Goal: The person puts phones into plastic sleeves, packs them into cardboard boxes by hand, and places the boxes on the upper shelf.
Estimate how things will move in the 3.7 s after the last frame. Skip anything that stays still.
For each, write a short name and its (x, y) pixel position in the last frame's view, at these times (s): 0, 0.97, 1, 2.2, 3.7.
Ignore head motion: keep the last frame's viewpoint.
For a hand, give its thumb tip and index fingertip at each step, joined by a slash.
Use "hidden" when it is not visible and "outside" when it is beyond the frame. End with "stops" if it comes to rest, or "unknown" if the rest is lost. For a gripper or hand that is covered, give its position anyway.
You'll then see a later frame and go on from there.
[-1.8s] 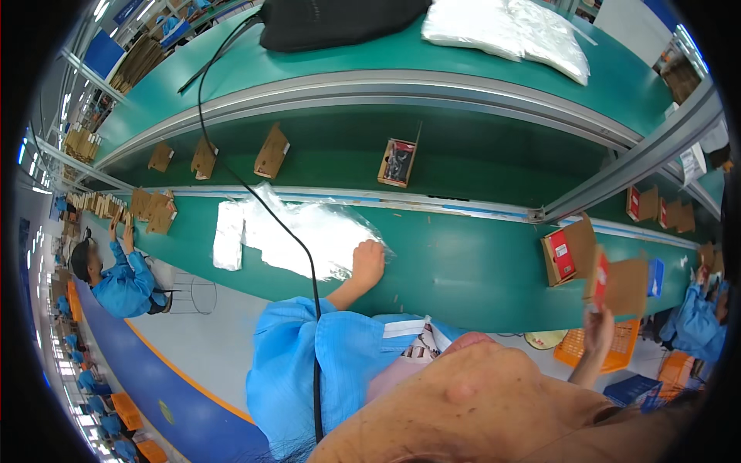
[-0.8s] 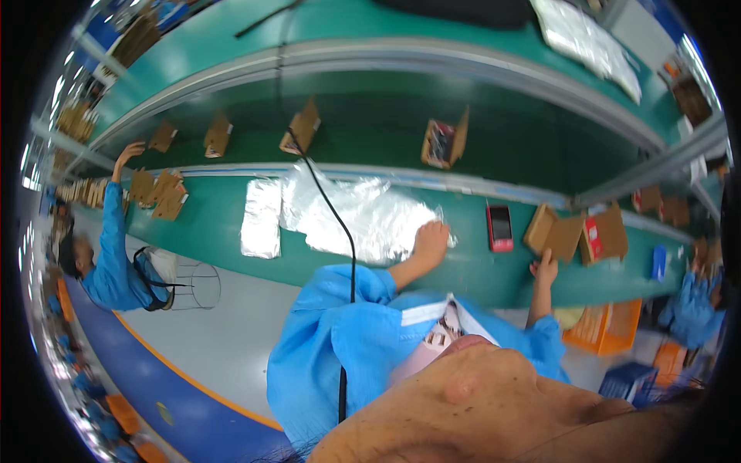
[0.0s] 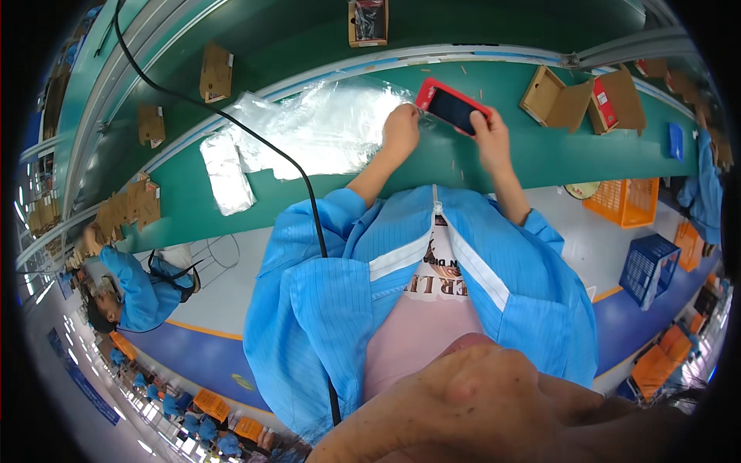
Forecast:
brown cardboard box: (556, 101) (556, 101) (556, 101) (478, 87) (437, 4)
red phone: (453, 108) (439, 127) (450, 122) (461, 91) (433, 3)
clear plastic sleeve: (382, 112) (447, 122) (453, 120) (463, 89) (433, 3)
left hand: (415, 116)/(415, 114) (468, 166)/(472, 159) (462, 158)/(464, 148) (458, 104)/(447, 79) (403, 116)/(402, 114)
right hand: (471, 112)/(468, 106) (474, 128)/(455, 128) (470, 131)/(458, 126) (484, 116)/(485, 110) (414, 106)/(418, 105)

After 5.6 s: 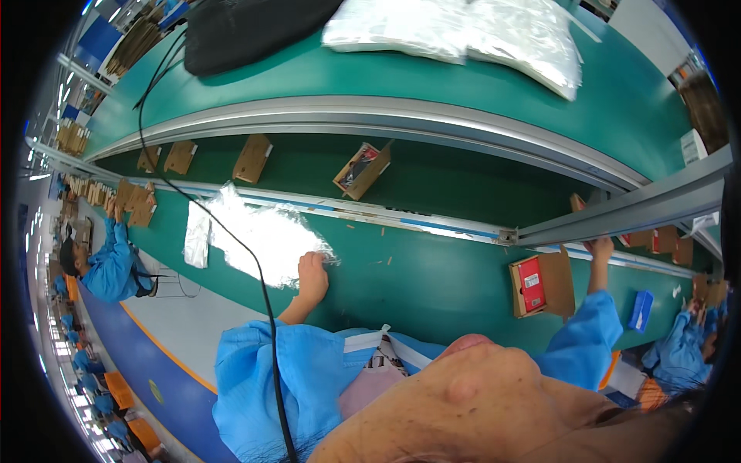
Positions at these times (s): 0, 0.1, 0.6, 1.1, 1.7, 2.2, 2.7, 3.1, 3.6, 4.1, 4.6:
brown cardboard box: (586, 220) (622, 241) (490, 290) (382, 266) (457, 274) (457, 274) (457, 274) (457, 274) (457, 274) (457, 274) (431, 265)
red phone: hidden (600, 246) (487, 275) (450, 269) (411, 261) (402, 271) (386, 270) (377, 259) (388, 259) (393, 280) (418, 244)
clear plastic sleeve: hidden hidden hidden hidden (349, 245) (350, 241) (364, 237) (375, 257) (386, 258) (392, 277) (417, 243)
left hand: (322, 268)/(324, 258) (322, 271)/(325, 258) (328, 264)/(329, 251) (327, 263)/(330, 252) (340, 272)/(341, 266) (350, 264)/(352, 261) (340, 264)/(343, 258) (346, 304)/(352, 299) (351, 267)/(362, 272) (357, 283)/(371, 290) (382, 258)/(377, 246)
right hand: (598, 229)/(595, 232) (612, 249)/(609, 247) (486, 321)/(484, 313) (413, 294)/(407, 275) (381, 269)/(399, 247) (383, 287)/(385, 279) (357, 293)/(365, 294) (380, 288)/(366, 287) (351, 303)/(363, 283) (385, 300)/(391, 302) (419, 286)/(419, 296)

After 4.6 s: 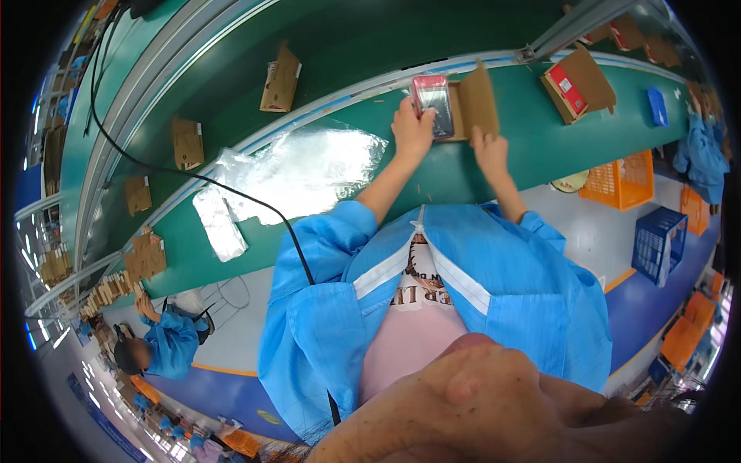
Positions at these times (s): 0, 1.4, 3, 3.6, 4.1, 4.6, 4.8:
brown cardboard box: (468, 106) (306, 78) stops
red phone: (433, 106) (373, 33) (373, 33) (373, 33) (373, 33) hidden hidden
clear plastic sleeve: (432, 106) (373, 33) (373, 33) (373, 33) (373, 33) hidden hidden
brown cardboard box: hidden (567, 4) (542, 105) (490, 91) (506, 98) stops
red phone: hidden hidden (527, 118) (443, 120) (441, 120) (434, 127) (425, 130)
left hand: (427, 113)/(414, 106) (414, 147)/(409, 131) (418, 146)/(416, 132) (382, 157)/(376, 148) (386, 152)/(379, 150) (390, 158)/(387, 156) (387, 157)/(385, 156)
right hand: (472, 127)/(474, 140) (576, 65)/(570, 67) (552, 126)/(549, 118) (509, 107)/(511, 92) (446, 123)/(455, 97) (447, 108)/(448, 111) (449, 124)/(443, 124)

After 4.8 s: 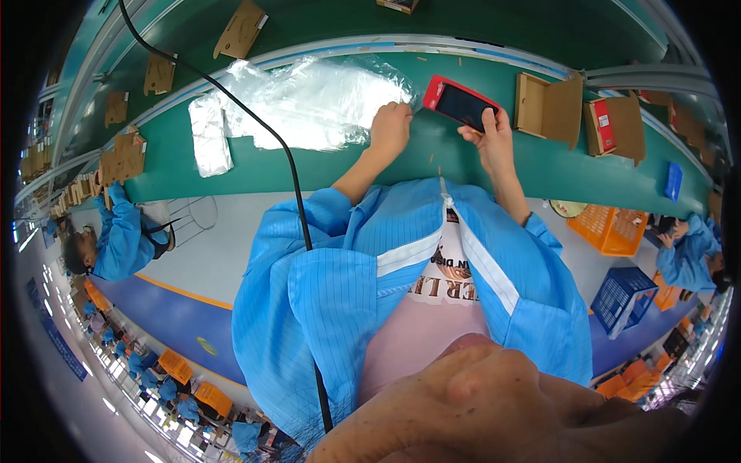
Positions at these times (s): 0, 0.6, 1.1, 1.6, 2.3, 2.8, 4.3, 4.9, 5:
red phone: (462, 104) (452, 123) (434, 114) (454, 113) (467, 121) (462, 88) outside stops
clear plastic sleeve: (384, 95) (388, 99) (404, 90) (449, 110) (463, 119) (458, 84) outside stops
brown cardboard box: hidden hidden hidden hidden hidden (680, 116) (623, 65) (567, 27) (567, 27)
red phone: hidden hidden hidden hidden hidden hidden (612, 62) (555, 27) (555, 27)
left hand: (410, 117)/(409, 115) (402, 110)/(402, 110) (411, 104)/(413, 99) (466, 160)/(477, 152) (463, 118)/(473, 131) (460, 94)/(456, 98) (441, 91)/(436, 68) stops
right hand: (488, 109)/(480, 105) (466, 134)/(472, 135) (440, 129)/(449, 133) (467, 125)/(453, 125) (475, 142)/(482, 138) (562, 136)/(583, 136) (586, 49)/(600, 50) (550, 48)/(561, 49) (562, 48)/(573, 56)

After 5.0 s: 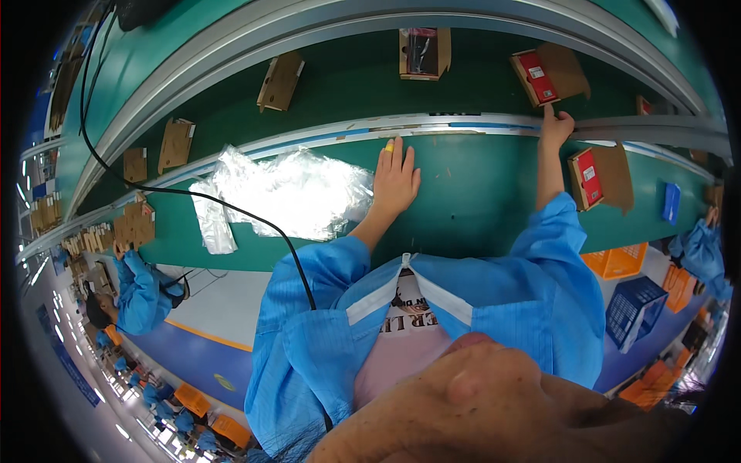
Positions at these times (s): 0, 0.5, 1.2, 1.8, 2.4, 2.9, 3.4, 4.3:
brown cardboard box: (549, 74) (525, 69) (482, 165) (524, 177) stops
red phone: (536, 76) (511, 72) (456, 184) (456, 184) (460, 176) (421, 217) (406, 225) (413, 213)
clear plastic sleeve: hidden hidden hidden (346, 182) (376, 197) (364, 187) (378, 200) (413, 209)
left hand: (417, 171)/(410, 149) (420, 175)/(413, 152) (419, 170)/(411, 150) (372, 193)/(366, 188) (397, 211)/(398, 204) (389, 198)/(390, 196) (400, 215)/(405, 208) (406, 195)/(418, 199)
right hand: (545, 100)/(557, 105) (537, 85)/(546, 86) (505, 195)/(504, 179) (469, 228)/(468, 235) (450, 158)/(464, 127) (440, 219)/(443, 210) (419, 226)/(419, 226) (424, 245)/(419, 230)

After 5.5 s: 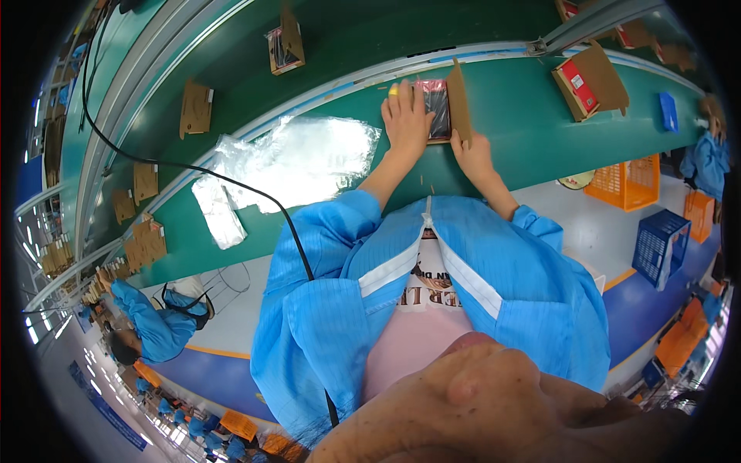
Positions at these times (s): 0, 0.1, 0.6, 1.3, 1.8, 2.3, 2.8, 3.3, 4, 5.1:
brown cardboard box: (447, 109) (442, 106) (392, 10) stops
red phone: (433, 110) (430, 107) (389, 11) stops
clear plastic sleeve: (433, 110) (430, 107) (389, 11) stops
brown cardboard box: hidden hidden (573, 12) (573, 12) (573, 12) (573, 12) (573, 12) (573, 12) (573, 12) (446, 37)
left hand: (431, 114)/(421, 92) (434, 118)/(434, 97) (535, 227)/(573, 214) outside outside (158, 339)/outside (209, 377)/outside (321, 355)/(488, 341) (268, 108)/(361, 96) (369, 160)/(366, 148)
right hand: (455, 131)/(458, 132) (455, 129)/(457, 128) (443, 46)/(456, 33) (441, 100)/(442, 85) (438, 100)/(439, 86) (438, 101)/(441, 87) (440, 98)/(441, 85) (441, 101)/(441, 87) (502, 34)/(528, 29) (508, 82)/(499, 65)

